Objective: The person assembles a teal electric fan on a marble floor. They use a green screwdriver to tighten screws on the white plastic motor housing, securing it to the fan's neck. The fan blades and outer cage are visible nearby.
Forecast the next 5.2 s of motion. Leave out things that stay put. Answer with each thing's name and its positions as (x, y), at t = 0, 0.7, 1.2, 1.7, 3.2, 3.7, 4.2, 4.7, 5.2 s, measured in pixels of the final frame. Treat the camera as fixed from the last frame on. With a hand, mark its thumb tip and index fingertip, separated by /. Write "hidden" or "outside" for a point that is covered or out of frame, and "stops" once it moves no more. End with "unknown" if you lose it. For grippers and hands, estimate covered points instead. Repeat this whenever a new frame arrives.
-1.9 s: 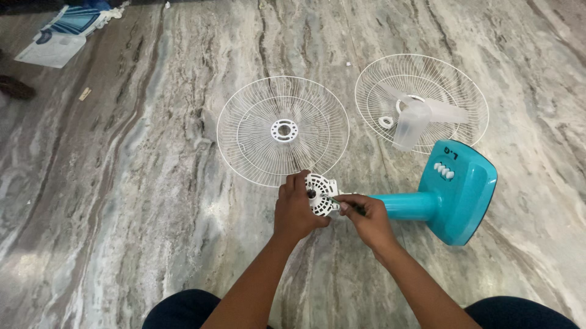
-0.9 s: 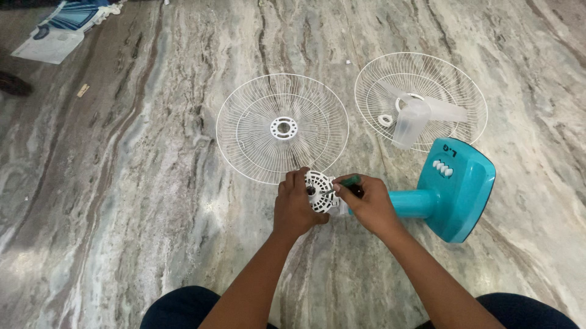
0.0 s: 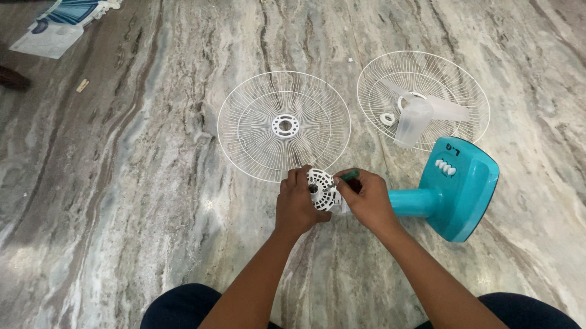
teal fan body with white motor housing: (409, 202) (409, 203) (410, 202) (409, 200) (409, 202) (410, 202) (394, 211) (378, 215) (382, 213)
green screwdriver: (344, 178) (346, 180) (341, 185) (347, 186) (330, 193) (334, 192) (445, 150) (462, 174) (440, 171)
left hand: (328, 221)/(309, 168) (328, 221)/(309, 168) (328, 220)/(309, 168) (328, 218)/(308, 167) (331, 220)/(313, 167) (332, 218)/(314, 168) (313, 225)/(303, 169) (293, 219)/(286, 167) (301, 218)/(290, 167)
right hand: (336, 181)/(335, 180) (338, 179)/(333, 182) (342, 193)/(336, 178) (347, 179)/(348, 165) (328, 197)/(332, 186) (329, 194)/(333, 183) (430, 152)/(432, 148) (449, 174)/(444, 179) (423, 171)/(420, 174)

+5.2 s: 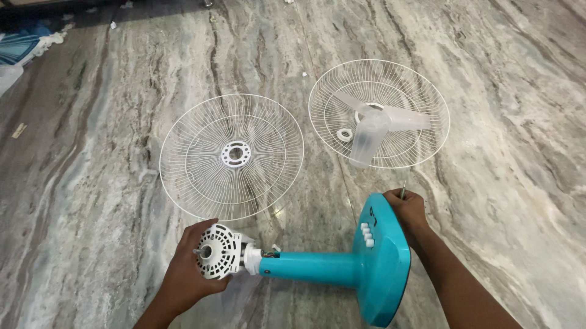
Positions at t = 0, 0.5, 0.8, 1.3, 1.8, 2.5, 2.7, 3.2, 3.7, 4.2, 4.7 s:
teal fan body with white motor housing: (319, 268) (320, 266) (322, 271) (317, 289) stops
green screwdriver: (403, 195) (394, 199) (398, 201) (406, 193) (412, 186) (412, 203) (411, 202) hidden hidden hidden (457, 198)
white wire grille with perforated hub: (235, 154) (235, 154) (235, 154) (235, 154) (235, 154) (234, 156) (238, 160) (268, 154) (364, 157) (382, 154) (380, 150)
white wire grille with ring center: (378, 113) (378, 113) (378, 113) (378, 113) (378, 113) (378, 113) (378, 113) (393, 102) (350, 130) (381, 141) (384, 150)
translucent fan blade: (376, 122) (376, 122) (376, 122) (376, 122) (376, 122) (376, 122) (376, 122) (406, 113) (374, 131) (399, 151) (403, 163)
white plastic ring nut: (344, 134) (344, 134) (344, 134) (344, 134) (344, 134) (344, 134) (344, 134) (365, 118) (342, 165) (369, 174) (373, 183)
dark blade cap: hidden hidden hidden hidden hidden hidden hidden (381, 123) (360, 156) (390, 165) (394, 177)
left hand: (231, 278)/(219, 218) (232, 278)/(218, 216) (203, 242)/(210, 211) (189, 216)/(204, 211) (204, 209)/(212, 207) (279, 224)/(275, 195) (265, 221)/(281, 201) (285, 220)/(300, 208) (345, 223)/(353, 214) (314, 200)/(312, 199) (342, 197)/(320, 177)
right hand: (385, 196)/(382, 199) (389, 193)/(380, 193) (393, 189)/(391, 197) (402, 198)/(410, 189) (406, 191)/(409, 190) (427, 173)/(410, 179) (410, 166)/(404, 176) (427, 156)/(420, 164) (424, 166)/(417, 178) (452, 185)/(447, 196) (445, 170)/(439, 176)

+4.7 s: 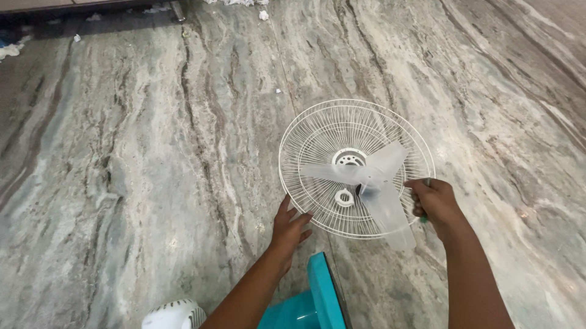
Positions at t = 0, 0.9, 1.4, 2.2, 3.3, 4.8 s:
teal fan body with white motor housing: (289, 315) (282, 314) (282, 314) (285, 288) (255, 210) (242, 207)
green screwdriver: (424, 212) (337, 224) (351, 222) (385, 218) (323, 174) (210, 280)
white wire grille with perforated hub: (349, 164) (353, 157) (364, 144) (358, 147) stops
white wire grille with ring center: (354, 164) (360, 158) (369, 143) (364, 144) stops
translucent fan blade: (374, 176) (377, 168) (388, 152) (383, 155) stops
white plastic ring nut: (344, 197) (350, 190) (360, 172) (354, 175) stops
dark blade cap: (365, 190) (369, 182) (376, 165) (371, 168) stops
left hand: (311, 213)/(291, 191) (217, 327)/(223, 304) (194, 321)/(190, 291) outside/(188, 278) (201, 292)/(151, 237) (201, 274)/(150, 236)
right hand: (412, 184)/(407, 189) (346, 239)/(336, 222) (346, 220)/(341, 211) (367, 212)/(363, 215) (308, 178)/(322, 148) (210, 292)/(210, 285)

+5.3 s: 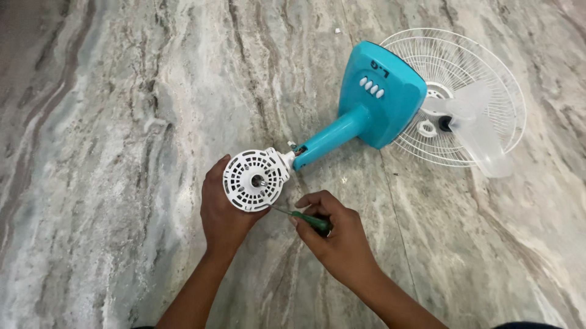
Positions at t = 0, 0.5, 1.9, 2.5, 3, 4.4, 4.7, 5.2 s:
green screwdriver: (303, 218) (298, 207) (278, 194) (280, 194) (286, 200) (273, 194) (274, 195) (280, 194)
right hand: (298, 223)/(300, 209) (293, 215)/(292, 204) (280, 199)/(285, 199) (303, 203)/(291, 195) (285, 202)/(291, 209) (279, 201)/(276, 193) (278, 197)/(288, 202) (293, 201)/(272, 194)

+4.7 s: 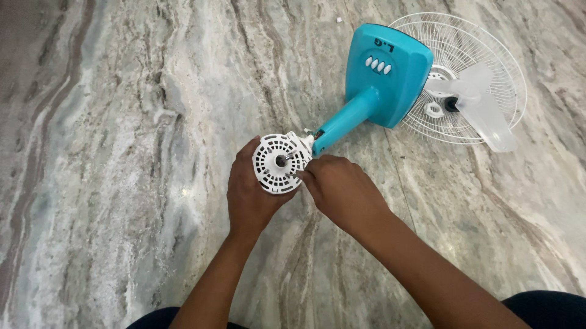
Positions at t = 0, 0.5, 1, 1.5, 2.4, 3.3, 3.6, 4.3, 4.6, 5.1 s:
right hand: (302, 177)/(312, 182) (317, 180)/(295, 174) (303, 182)/(303, 180) (306, 181)/(303, 180) (312, 185)/(303, 177) (301, 183)/(301, 177) (305, 180)/(307, 182) (306, 179)/(309, 181) (320, 180)/(308, 180) (309, 183)/(310, 183)

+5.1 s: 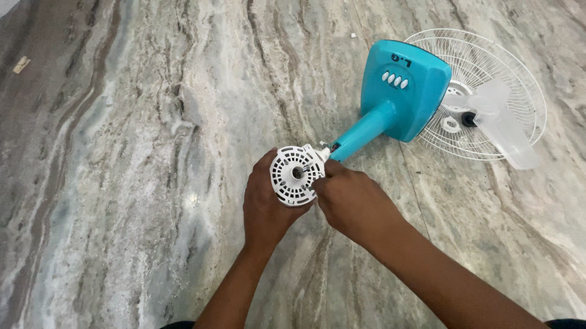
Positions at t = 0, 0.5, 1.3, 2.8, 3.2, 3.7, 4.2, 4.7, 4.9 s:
green screwdriver: (312, 188) (312, 189) (325, 188) (314, 185) (310, 185) (306, 188) (307, 188) (304, 188) (309, 187)
right hand: (323, 197)/(325, 197) (324, 200)/(330, 207) (324, 195)/(321, 186) (321, 191)/(325, 195) (326, 188)/(312, 188) (328, 193)/(319, 196) (328, 193)/(316, 194) (313, 196)/(322, 198) (330, 194)/(325, 193)

